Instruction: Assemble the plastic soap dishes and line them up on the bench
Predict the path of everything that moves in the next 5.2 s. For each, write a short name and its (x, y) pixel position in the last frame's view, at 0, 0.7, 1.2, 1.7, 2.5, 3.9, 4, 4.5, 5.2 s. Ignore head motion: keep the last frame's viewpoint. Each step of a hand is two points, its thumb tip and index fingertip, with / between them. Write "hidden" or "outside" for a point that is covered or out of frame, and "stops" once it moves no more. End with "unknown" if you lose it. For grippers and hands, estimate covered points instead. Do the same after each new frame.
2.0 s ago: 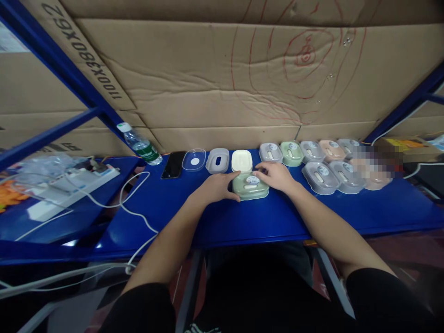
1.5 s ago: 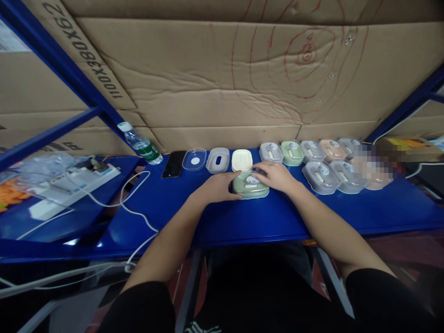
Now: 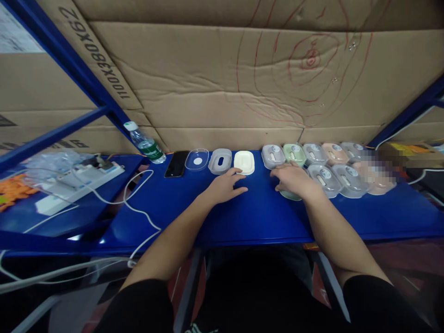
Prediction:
green soap dish with clear lid: (291, 190) (299, 181) stops
cream soap dish base: (243, 162) (243, 162) (243, 162) (243, 169) (243, 173) (236, 186) stops
gray slotted soap tray: (220, 161) (220, 161) (220, 161) (220, 161) (219, 161) (237, 164) (237, 165) (234, 160) (236, 171)
left hand: (246, 189)/(245, 178) (246, 190)/(246, 180) (245, 190)/(245, 177) (247, 190)/(249, 180) (217, 167)/(214, 160) (220, 154)/(217, 163) (221, 156)/(220, 163) (211, 151)/(226, 165) (221, 164)/(227, 174)
right hand: (277, 188)/(271, 179) (246, 175)/(249, 187) (273, 157)/(272, 167) (251, 176)/(251, 177) (246, 188)/(244, 181) (256, 165)/(257, 162) (254, 166)/(254, 163) (248, 170)/(250, 152) (248, 172)/(248, 159)

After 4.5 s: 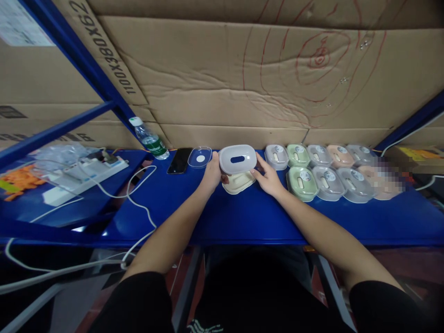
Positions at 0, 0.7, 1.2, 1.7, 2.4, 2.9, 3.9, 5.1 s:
gray slotted soap tray: (237, 159) (238, 170) (239, 175) (240, 178) (240, 173) (241, 172) (239, 174) (238, 176)
left hand: (215, 149)/(229, 164) (224, 163)/(229, 172) (228, 179)/(227, 182) (229, 180)/(230, 180) (231, 172)/(229, 174) (230, 170)/(228, 176) (227, 166)/(224, 173) (214, 164)/(208, 161)
right hand: (251, 169)/(253, 152) (251, 171)/(251, 159) (250, 173)/(249, 164) stops

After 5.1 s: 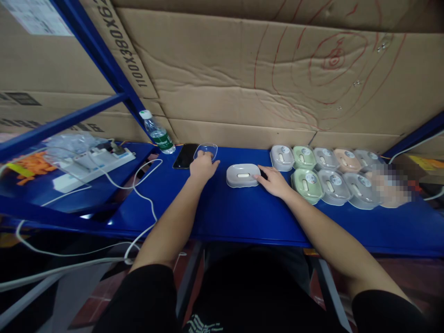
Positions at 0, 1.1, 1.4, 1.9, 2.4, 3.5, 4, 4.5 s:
gray slotted soap tray: (243, 175) (244, 176) (244, 176) (244, 176) (243, 176) (245, 177) (256, 182) (266, 184)
clear lid with round sticker: (206, 153) (248, 159) (248, 160) (247, 165) (244, 170) (246, 172) (257, 176) (266, 178)
left hand: (220, 161)/(214, 158) (230, 149)/(233, 153) (235, 155)/(235, 148) (241, 166)/(235, 157) (240, 168)/(233, 162) (239, 168)/(230, 175) (246, 173)/(244, 184) (257, 190)/(255, 191)
right hand: (255, 175)/(256, 166) (260, 170)/(265, 150) (260, 169)/(265, 150) (254, 175)/(260, 156) (251, 182)/(257, 165) (259, 180)/(257, 161) (255, 178)/(251, 158) (260, 177)/(259, 161)

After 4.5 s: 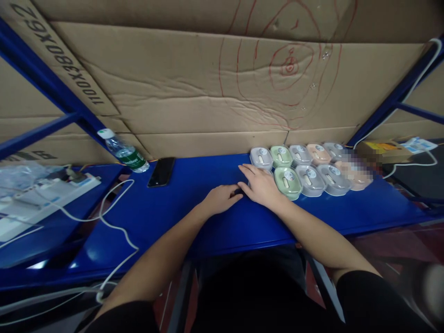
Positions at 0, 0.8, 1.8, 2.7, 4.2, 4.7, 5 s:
gray slotted soap tray: (247, 188) (261, 188) stops
clear lid with round sticker: (247, 183) (261, 183) (260, 181) (260, 181) (198, 164) (187, 165) (181, 165)
left hand: (241, 195)/(239, 196) (237, 195)/(236, 186) (235, 198)/(235, 186) (235, 199)/(235, 186) (208, 171)/(201, 165) (207, 172)/(196, 168) (195, 171)/(191, 169)
right hand: (241, 182)/(238, 167) (246, 186)/(237, 175) (249, 182)/(260, 168) (254, 197)/(254, 162) (255, 161)/(243, 163) (244, 173)/(240, 168) (243, 180)/(240, 172)

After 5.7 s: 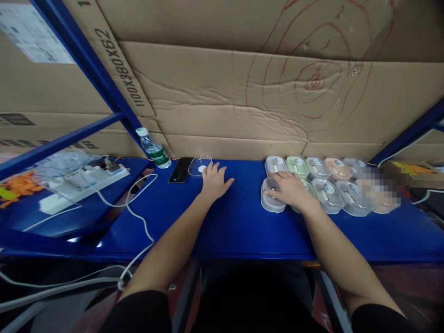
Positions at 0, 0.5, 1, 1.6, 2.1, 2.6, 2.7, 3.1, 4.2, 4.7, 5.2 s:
cream soap dish base: hidden hidden hidden (257, 198) (257, 198) (257, 198) (257, 198) (256, 196) (254, 194) (251, 192) (251, 189)
gray slotted soap tray: (273, 195) (260, 191) (254, 189) (256, 185) (257, 179) (261, 175) (259, 175) (232, 162) (220, 167) stops
left hand: (232, 179)/(225, 168) (248, 198)/(245, 178) (249, 201)/(244, 174) (249, 196)/(246, 173) (242, 183)/(246, 168) (243, 185)/(249, 179) (243, 185)/(246, 181) (230, 179)/(228, 177) (225, 178)/(226, 174) (232, 180)/(227, 174) (252, 197)/(250, 185)
right hand: (264, 191)/(267, 175) (257, 211)/(248, 188) (254, 203)/(248, 181) (253, 191)/(256, 185) (261, 184)/(265, 181) (284, 167)/(280, 165) (283, 166)/(280, 163) (256, 187)/(257, 170) (260, 195)/(254, 194) (245, 210)/(243, 194) (255, 195)/(260, 202)

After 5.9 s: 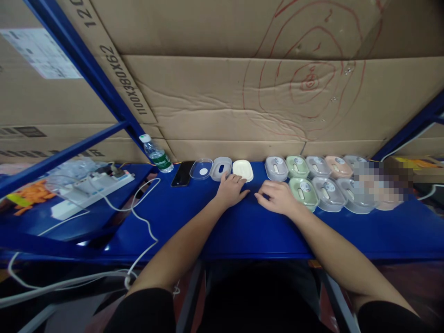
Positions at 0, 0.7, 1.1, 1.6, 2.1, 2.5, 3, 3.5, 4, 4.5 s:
clear lid with round sticker: (276, 166) (273, 170) (270, 175) (268, 172) (265, 178) (202, 155) (200, 166) stops
gray slotted soap tray: (276, 170) (273, 174) (271, 178) (269, 181) (271, 182) (269, 181) (269, 180) (269, 179) (264, 176) (259, 181)
left hand: (248, 190)/(247, 182) (249, 191)/(244, 180) (249, 191)/(244, 179) (248, 191)/(245, 176) (253, 192)/(254, 188) (208, 164)/(207, 164) (204, 170)/(204, 172) (207, 172)/(203, 172) (236, 179)/(228, 168) (245, 186)/(248, 179)
right hand: (257, 193)/(260, 197) (267, 186)/(272, 168) (266, 187)/(272, 171) (267, 178)/(273, 164) (280, 163)/(277, 163) (267, 179)/(271, 164) (268, 182)/(272, 170) (266, 189)/(269, 178) (263, 180)/(265, 178) (264, 179)/(271, 186)

